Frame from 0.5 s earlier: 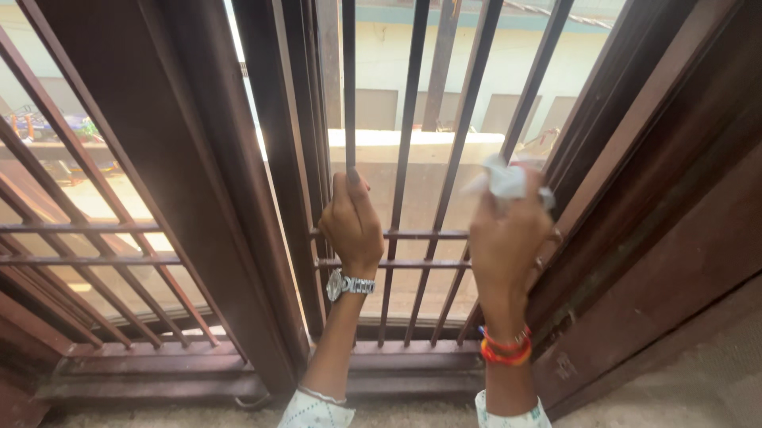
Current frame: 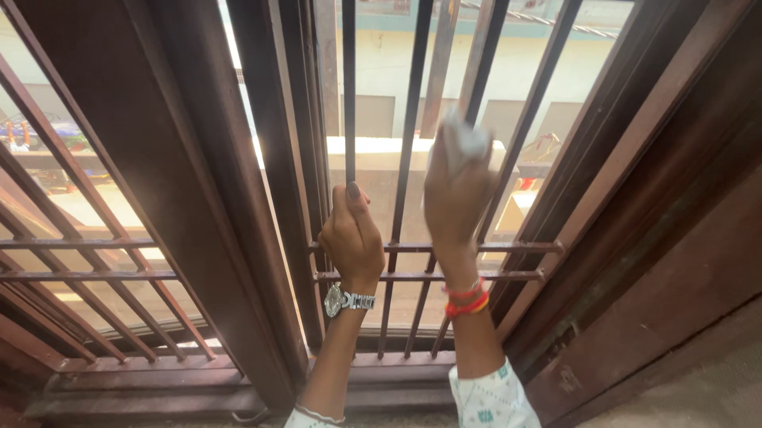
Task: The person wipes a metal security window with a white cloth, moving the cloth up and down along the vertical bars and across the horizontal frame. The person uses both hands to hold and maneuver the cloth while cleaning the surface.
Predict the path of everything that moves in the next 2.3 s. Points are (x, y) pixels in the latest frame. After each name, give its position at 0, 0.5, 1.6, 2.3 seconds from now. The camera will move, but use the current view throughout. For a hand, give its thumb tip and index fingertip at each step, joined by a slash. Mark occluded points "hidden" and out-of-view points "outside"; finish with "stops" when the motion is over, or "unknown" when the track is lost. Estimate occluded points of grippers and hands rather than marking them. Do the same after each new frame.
white cloth: (464, 139) (422, 67) (345, 12) (352, 192)
left hand: (348, 191)/(366, 205) (347, 192)/(363, 205) (332, 210)/(337, 162) (317, 227)/(329, 166)
right hand: (442, 131)/(450, 130) (395, 78)/(422, 59) (309, 14)/(341, 2) (329, 190)/(346, 196)

